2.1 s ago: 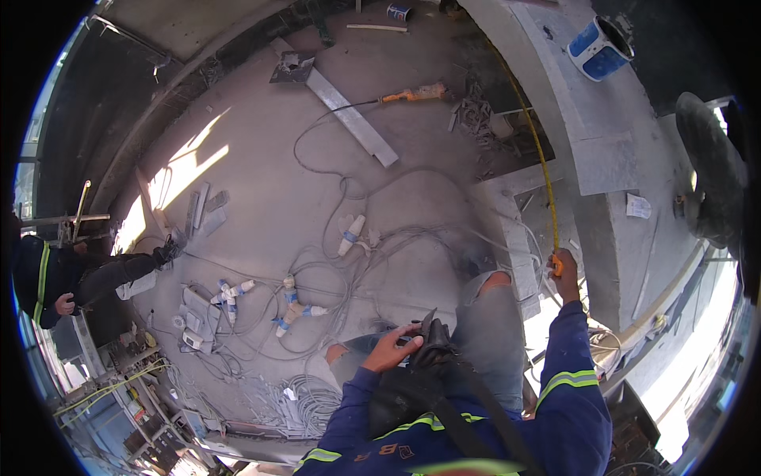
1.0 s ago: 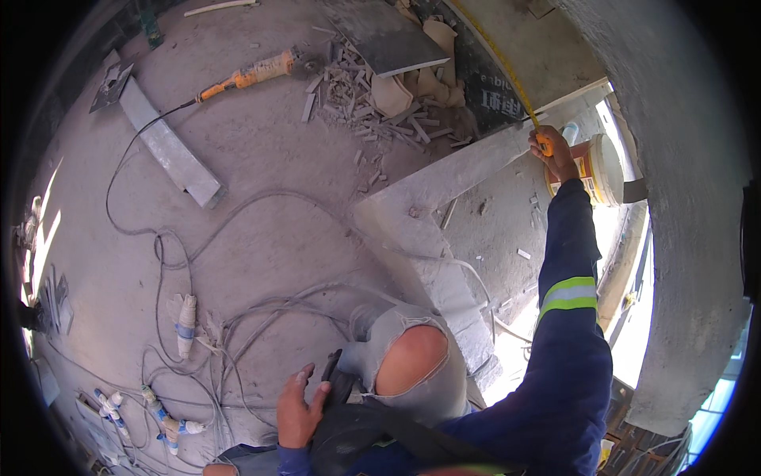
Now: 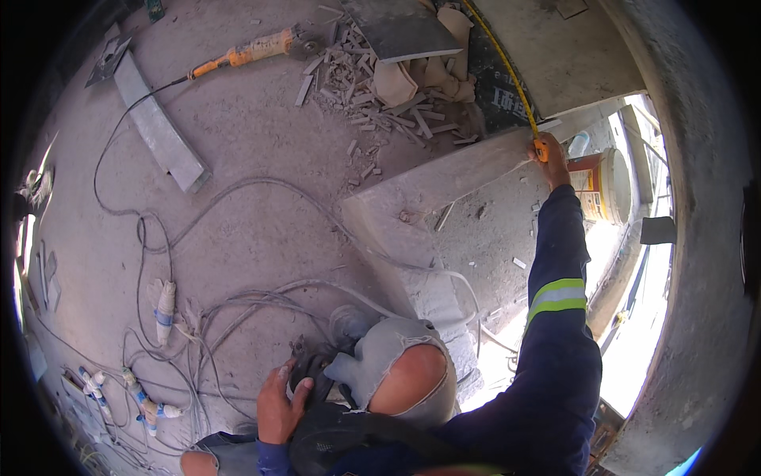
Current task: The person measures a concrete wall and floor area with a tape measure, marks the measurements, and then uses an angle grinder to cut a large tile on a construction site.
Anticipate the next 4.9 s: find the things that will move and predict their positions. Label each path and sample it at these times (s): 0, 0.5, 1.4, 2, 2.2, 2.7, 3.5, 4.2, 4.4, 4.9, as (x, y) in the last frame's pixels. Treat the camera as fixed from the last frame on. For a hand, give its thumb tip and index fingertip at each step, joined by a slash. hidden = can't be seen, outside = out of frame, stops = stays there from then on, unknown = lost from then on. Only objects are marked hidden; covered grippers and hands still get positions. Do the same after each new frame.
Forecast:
orange tape measure: (541, 149) (538, 155) (525, 183) (449, 238) (427, 265) (474, 259) (540, 157) (540, 153) (542, 158) (541, 159)
left hand: (309, 383)/(294, 364) (308, 382)/(293, 362) (288, 366)/(275, 343) (396, 160)/(388, 172) (395, 151)/(396, 168) (388, 181)/(386, 190) (256, 282)/(257, 277) (262, 285)/(261, 281) (265, 285)/(264, 282) (269, 286)/(267, 284)
right hand: (542, 134)/(535, 135) (541, 139)/(534, 141) (529, 159)/(519, 166) (466, 205)/(438, 214) (433, 242)/(413, 238) (478, 242)/(466, 233) (540, 139)/(533, 141) (541, 137)/(535, 140) (543, 141)/(537, 144) (544, 143)/(537, 146)

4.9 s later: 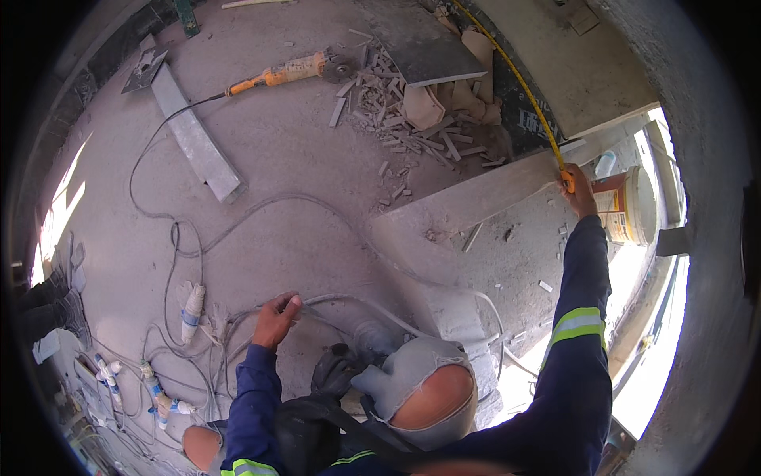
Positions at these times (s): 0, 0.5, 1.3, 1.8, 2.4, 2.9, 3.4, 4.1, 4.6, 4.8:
orange tape measure: (567, 181) (568, 184) (386, 337) hidden outside hidden hidden hidden hidden hidden
left hand: (298, 298)/(296, 296) (297, 299)/(296, 298) (238, 435)/(245, 416) outside outside outside unknown
right hand: (569, 164)/(563, 168) (569, 167)/(564, 171) (360, 337)/(332, 302) unknown

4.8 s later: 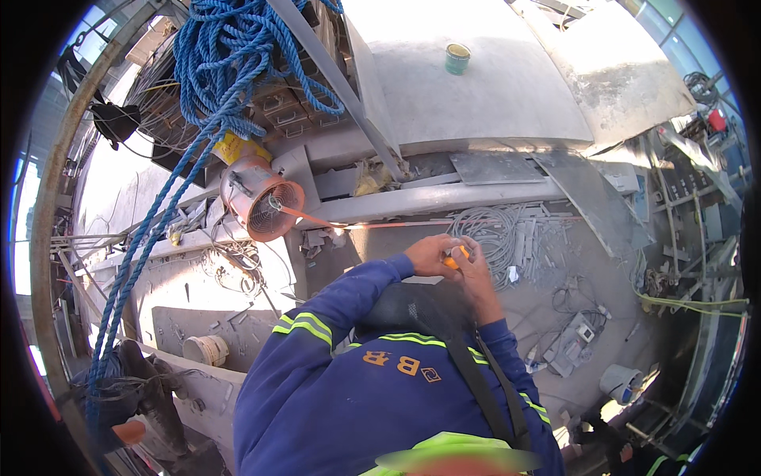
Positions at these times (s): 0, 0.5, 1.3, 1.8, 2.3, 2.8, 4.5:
orange tape measure: (457, 257) (392, 170) outside outside outside outside hidden
left hand: (456, 279)/(465, 242) (408, 169)/(395, 165) outside outside outside (420, 204)/(420, 209) (586, 268)/(579, 271)
right hand: (456, 250)/(463, 238) (514, 258)/(513, 259) (489, 272)/(491, 275) (495, 283)/(495, 286) (498, 265)/(497, 269) (464, 293)/(451, 299) (608, 323)/(604, 321)

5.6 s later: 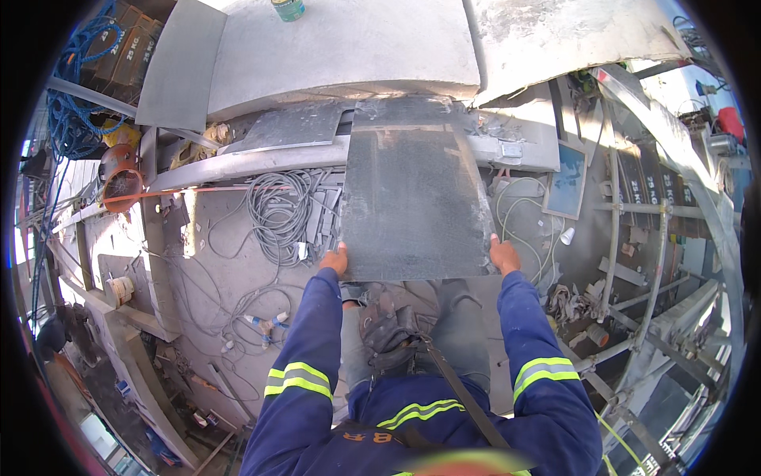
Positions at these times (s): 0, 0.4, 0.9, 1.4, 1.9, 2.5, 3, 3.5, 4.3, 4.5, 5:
large dark grey tile: (415, 190) (414, 195) (411, 212) (408, 203) (407, 179) (405, 167) (386, 163) stops
left hand: (343, 242)/(329, 252) (339, 235)/(331, 253) (345, 285)/(342, 296) (353, 288)/(351, 297) (350, 246)/(349, 256) (351, 249)/(340, 254) (382, 300)/(379, 297) (306, 298)/(309, 283) (366, 443)/(368, 436) (392, 436)/(395, 432) (345, 380)/(347, 380)
right hand: (495, 236)/(504, 247) (495, 233)/(496, 247) (488, 276)/(489, 285) (471, 276)/(471, 283) (469, 240)/(471, 248) (466, 231)/(476, 238) (450, 278)/(459, 278) (422, 305)/(436, 299) (392, 263)/(399, 256) (390, 253)/(395, 249) (361, 251)/(369, 244)

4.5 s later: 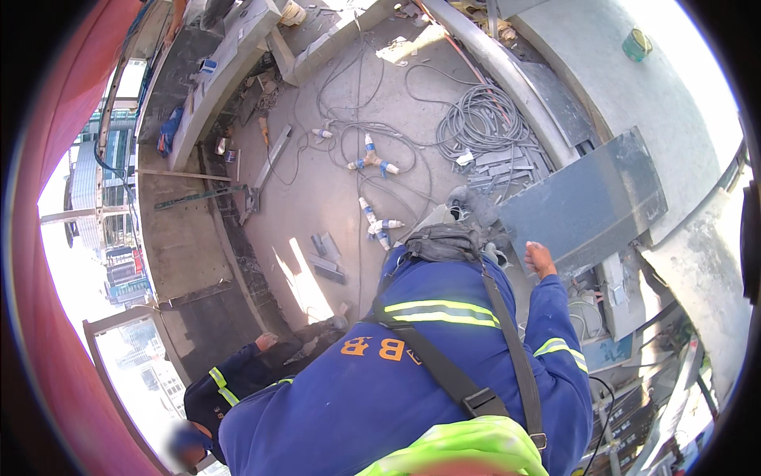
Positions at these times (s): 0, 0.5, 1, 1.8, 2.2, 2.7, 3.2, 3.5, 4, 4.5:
left hand: (373, 328)/(373, 326) (391, 258)/(388, 258) (405, 150)/(408, 148) (368, 183)/(374, 190) (376, 188)/(381, 193) (390, 232)/(396, 238) (345, 154)/(346, 155) (381, 190)/(383, 194) (374, 208)/(378, 213) (380, 174)/(383, 178)
right hand: (527, 242)/(526, 243) (519, 218)/(521, 220) (509, 164)/(516, 165) (466, 143)/(469, 137) (367, 32)/(366, 27) (555, 180)/(558, 176) (480, 36)/(482, 35) (535, 152)/(536, 154) (504, 116)/(505, 118) (576, 172)/(577, 166)

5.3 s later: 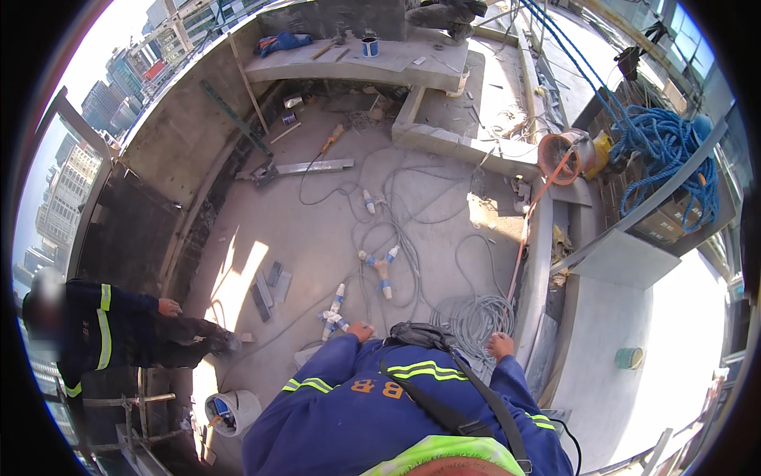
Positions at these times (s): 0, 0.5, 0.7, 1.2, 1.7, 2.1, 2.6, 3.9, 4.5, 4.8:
left hand: (375, 329)/(371, 329) (371, 332)/(367, 334) (372, 332)/(369, 333) (375, 334)/(371, 333) (378, 334)/(374, 335) (375, 336)/(370, 336) (374, 339)/(371, 340) (313, 294)/(313, 298) (283, 281)/(283, 285) (252, 228)/(254, 234)
right hand: (492, 334)/(490, 334) (469, 344)/(467, 345) (482, 345)/(481, 345) (464, 355)/(465, 356) (473, 353)/(471, 353) (469, 351)/(467, 353) (470, 355)/(468, 357) (450, 234)/(453, 236) (408, 190)/(415, 185) (321, 166)/(326, 164)

